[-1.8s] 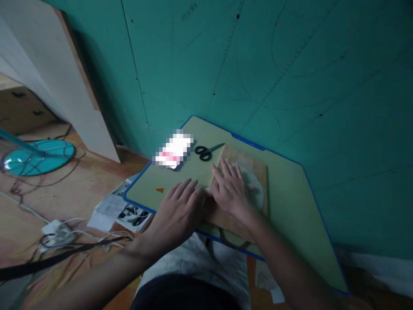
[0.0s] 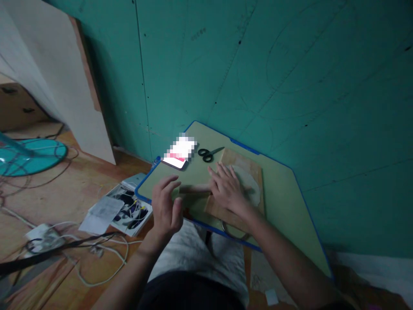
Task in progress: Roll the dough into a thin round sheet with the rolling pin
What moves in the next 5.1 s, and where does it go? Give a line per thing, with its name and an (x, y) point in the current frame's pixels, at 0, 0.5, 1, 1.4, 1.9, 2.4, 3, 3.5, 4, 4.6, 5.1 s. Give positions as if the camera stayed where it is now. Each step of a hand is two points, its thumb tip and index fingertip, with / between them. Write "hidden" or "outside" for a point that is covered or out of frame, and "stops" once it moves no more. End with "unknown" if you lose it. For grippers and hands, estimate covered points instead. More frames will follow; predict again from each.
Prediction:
wooden rolling pin: (213, 189) (213, 191) (211, 189) (210, 192) (278, 188) (278, 211) (269, 197) (270, 205) (280, 201) (236, 211) (224, 210)
left hand: (178, 199)/(181, 184) (179, 198)/(182, 185) (179, 197)/(182, 185) (179, 196)/(182, 186) (212, 193)/(214, 179) (221, 194)/(221, 184) (221, 193)/(222, 178) (220, 196)/(224, 180) (215, 197)/(218, 183) (213, 253)/(230, 222) (202, 245)/(214, 224)
right hand: (210, 180)/(208, 168) (204, 184)/(205, 169) (197, 188)/(202, 168) (193, 196)/(200, 175) (280, 177)/(267, 184) (281, 196)/(264, 199) (264, 183)/(261, 191) (266, 190)/(265, 201) (276, 197)/(273, 204) (227, 203)/(219, 202) (211, 192)/(204, 178)

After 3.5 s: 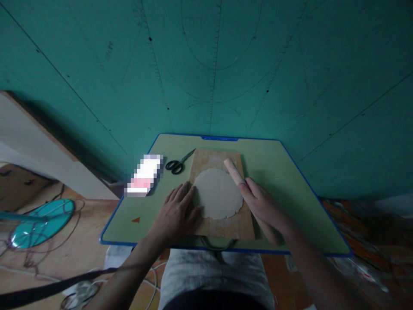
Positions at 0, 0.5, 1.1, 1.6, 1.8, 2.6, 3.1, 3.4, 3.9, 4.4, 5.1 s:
wooden rolling pin: (248, 197) (255, 191) (206, 222) (195, 225) (191, 222) (191, 209) (204, 220) (203, 228) (210, 229) (212, 234) (229, 232)
left hand: (197, 206)/(197, 187) (190, 210)/(192, 192) (189, 280)/(197, 240) (177, 274)/(185, 246) (148, 262)/(162, 246) (158, 233)/(164, 222) (191, 243)/(189, 226) (187, 246)/(198, 239) (189, 203)/(199, 205) (225, 198)/(227, 194) (257, 187)/(249, 188)
right hand: (239, 183)/(244, 194) (248, 189)/(251, 195) (192, 218)/(190, 217) (181, 208)/(174, 194) (168, 197)/(163, 186) (162, 189)/(155, 180) (188, 205)/(180, 187) (209, 227)/(208, 205) (228, 269)/(225, 253) (217, 282)/(202, 268) (236, 269)/(230, 257)

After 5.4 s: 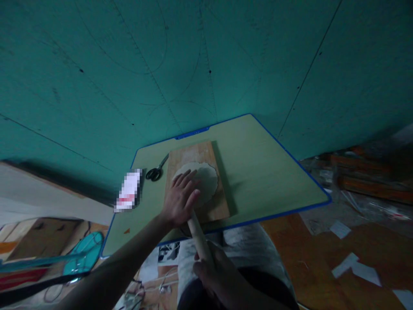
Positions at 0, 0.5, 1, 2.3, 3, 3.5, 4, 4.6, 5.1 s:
wooden rolling pin: (196, 229) (219, 212) (216, 212) (227, 184) (227, 178) (225, 176) (223, 182) (227, 175) (227, 176)
left hand: (198, 189)/(203, 183) (240, 167)/(232, 162) (227, 165)/(221, 163) (229, 156)/(220, 156) (230, 160)/(222, 162) (231, 165)/(218, 158) (214, 169)/(211, 165) (213, 162)/(210, 158) (214, 167)/(214, 156)
right hand: (189, 261)/(196, 261) (236, 239)/(229, 252) (230, 247)/(229, 228) (253, 187)/(257, 180) (237, 169)/(241, 173) (234, 171)/(239, 178) (233, 174)/(241, 183) (237, 163)/(239, 169) (234, 166)/(239, 172)

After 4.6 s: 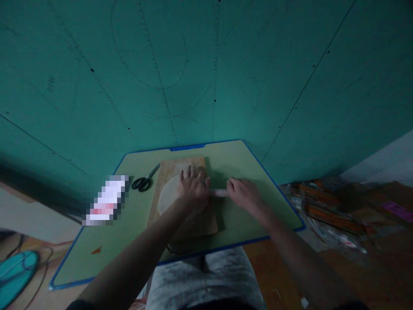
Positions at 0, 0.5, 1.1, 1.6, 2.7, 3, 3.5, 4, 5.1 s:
wooden rolling pin: (217, 193) (218, 195) (214, 182) (215, 187) (201, 193) (182, 190) (183, 178) (183, 181) (188, 201)
left hand: (206, 179)/(203, 174) (207, 184)/(208, 173) (205, 165)/(199, 159) (208, 172)/(205, 165) (190, 188)/(186, 185) (165, 184)/(163, 182) (170, 161)/(166, 162) (171, 168)/(166, 168) (179, 206)/(173, 191)
right hand: (229, 183)/(229, 188) (226, 186)/(229, 192) (224, 166)/(228, 173) (222, 178)/(226, 181) (214, 180)/(217, 187) (194, 177)/(195, 176) (193, 157)/(192, 157) (191, 165)/(192, 164) (205, 202)/(202, 191)

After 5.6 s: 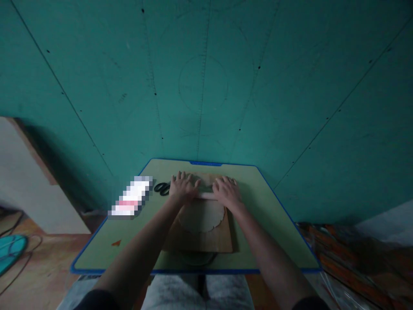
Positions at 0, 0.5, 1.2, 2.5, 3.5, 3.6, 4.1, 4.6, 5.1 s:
wooden rolling pin: (205, 196) (207, 188) (205, 206) (181, 164) stops
left hand: (199, 181)/(193, 176) (201, 163)/(196, 165) (196, 203)/(191, 197) (177, 169)/(183, 180) stops
right hand: (214, 183)/(215, 181) (218, 169)/(217, 171) (215, 202)/(215, 189) (201, 197)/(200, 189) (203, 200)/(199, 191) (201, 200)/(199, 190) (198, 199)/(195, 190) (197, 199)/(195, 189) (196, 201)/(191, 193)

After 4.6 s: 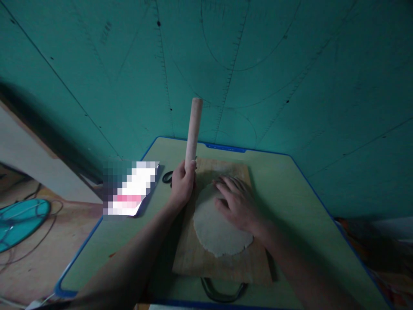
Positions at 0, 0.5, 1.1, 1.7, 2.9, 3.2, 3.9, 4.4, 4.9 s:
right hand: (216, 197)/(212, 182) (214, 200)/(208, 188) (219, 199)/(209, 192) (233, 199)/(221, 189) (238, 216)/(224, 212) (239, 214)/(223, 207) unknown

